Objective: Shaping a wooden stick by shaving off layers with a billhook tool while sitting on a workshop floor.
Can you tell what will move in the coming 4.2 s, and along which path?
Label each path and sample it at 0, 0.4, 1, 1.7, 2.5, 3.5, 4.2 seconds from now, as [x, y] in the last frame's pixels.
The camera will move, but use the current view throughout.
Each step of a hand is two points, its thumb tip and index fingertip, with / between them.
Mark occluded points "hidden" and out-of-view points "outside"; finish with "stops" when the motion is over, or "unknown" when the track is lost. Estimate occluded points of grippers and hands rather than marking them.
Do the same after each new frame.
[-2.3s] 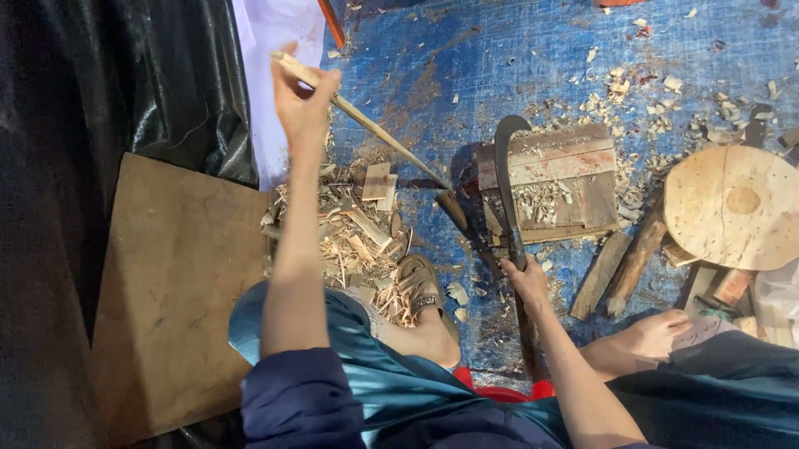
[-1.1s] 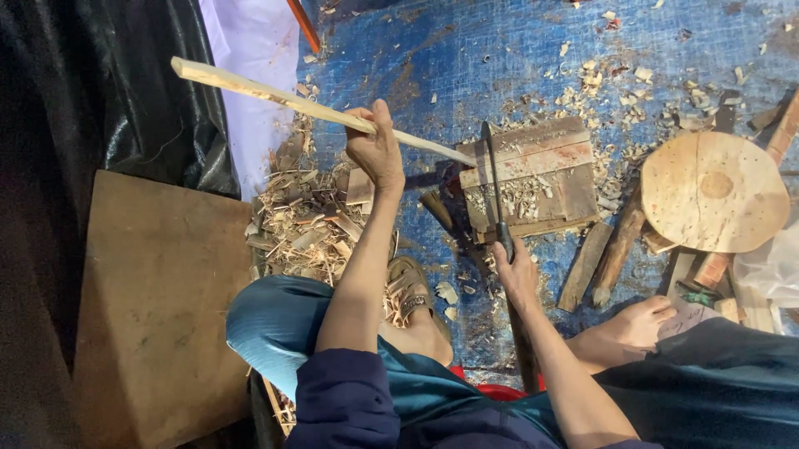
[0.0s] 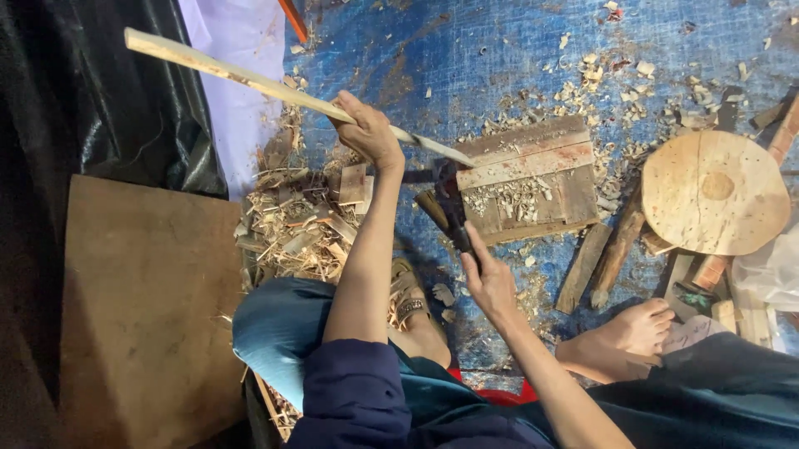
long pale wooden stick: [302, 100] [298, 96] [297, 95] [292, 88] [219, 109] [263, 104] [326, 115]
dark billhook: [463, 239] [464, 238] [483, 238] [489, 240] [482, 239] [510, 226] [458, 244]
left hand: [339, 95]/[359, 106] [342, 90]/[355, 102] [331, 89]/[346, 94] [328, 86]/[339, 81] [220, 87]/[274, 101] [322, 99]/[359, 112] [283, 82]/[320, 92]
right hand: [463, 254]/[465, 223] [467, 254]/[468, 224] [484, 255]/[491, 227] [487, 253]/[496, 225] [483, 255]/[486, 225] [507, 246]/[518, 215] [464, 268]/[464, 234]

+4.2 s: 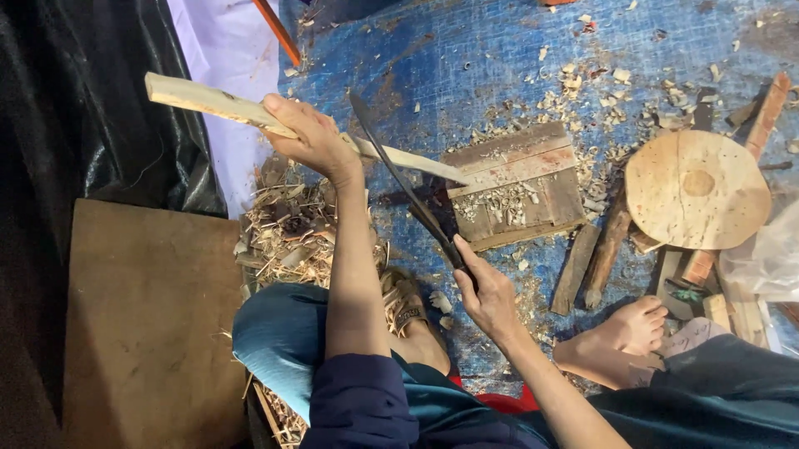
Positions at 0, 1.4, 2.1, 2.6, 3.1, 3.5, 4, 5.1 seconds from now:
long pale wooden stick: [310, 130] [312, 129] [301, 130] [324, 138] [314, 153] [325, 155] [328, 158] [315, 146]
dark billhook: [448, 247] [455, 251] [473, 239] [455, 235] [442, 237] [420, 252] [428, 256] [439, 249]
left hand: [266, 101]/[303, 108] [295, 98]/[308, 98] [276, 104]/[314, 118] [298, 120]/[319, 95] [198, 147]/[192, 94] [219, 128]/[261, 123] [229, 127]/[271, 132] [211, 108]/[267, 121]
right hand: [456, 270]/[454, 237] [461, 276]/[461, 242] [472, 257]/[476, 228] [456, 257]/[466, 222] [444, 262]/[452, 226] [430, 279]/[428, 244] [433, 279]/[431, 250] [444, 275]/[445, 240]

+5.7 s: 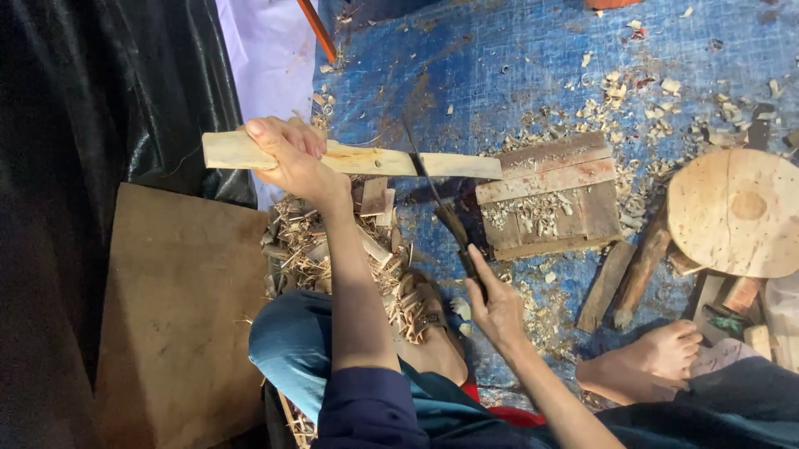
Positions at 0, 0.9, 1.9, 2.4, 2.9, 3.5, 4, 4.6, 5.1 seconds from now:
long pale wooden stick: [353, 160] [348, 151] [362, 144] [374, 146] [383, 140] [385, 137] [397, 134] [412, 133] [410, 136]
dark billhook: [464, 252] [484, 244] [481, 250] [509, 248] [498, 247] [489, 252] [516, 245] [512, 248] [544, 245]
left hand: [245, 128]/[293, 142] [247, 120]/[297, 131] [268, 94]/[322, 117] [279, 98]/[321, 114] [293, 86]/[332, 100] [296, 89]/[338, 98] [312, 81]/[357, 91] [333, 80]/[369, 87] [329, 85]/[362, 93]
right hand: [466, 277]/[469, 245] [486, 265]/[489, 232] [482, 271]/[485, 238] [507, 266]/[514, 236] [501, 273]/[504, 239] [490, 277]/[496, 241] [516, 264]/[527, 228] [513, 272]/[521, 238] [536, 265]/[550, 235]

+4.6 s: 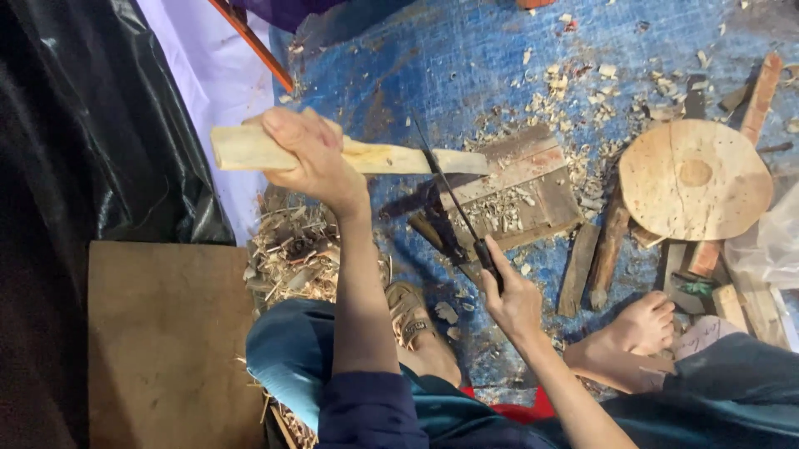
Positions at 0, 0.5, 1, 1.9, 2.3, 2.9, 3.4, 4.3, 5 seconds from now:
dark billhook: [481, 248] [514, 241] [484, 242] [492, 238] [498, 239] [495, 245] [464, 244] [487, 247] [462, 253]
left hand: [264, 118]/[302, 119] [263, 123]/[298, 125] [263, 118]/[292, 114] [259, 116]/[280, 109] [257, 118]/[279, 112] [256, 119]/[284, 117] [246, 119]/[287, 126] [276, 112]/[297, 110] [259, 128]/[298, 132]
right hand: [486, 272]/[488, 238] [509, 261]/[518, 230] [487, 265]/[488, 231] [491, 262]/[498, 225] [497, 260]/[504, 226] [493, 263]/[500, 232] [469, 272]/[471, 236] [485, 266]/[491, 232] [466, 273]/[468, 240]

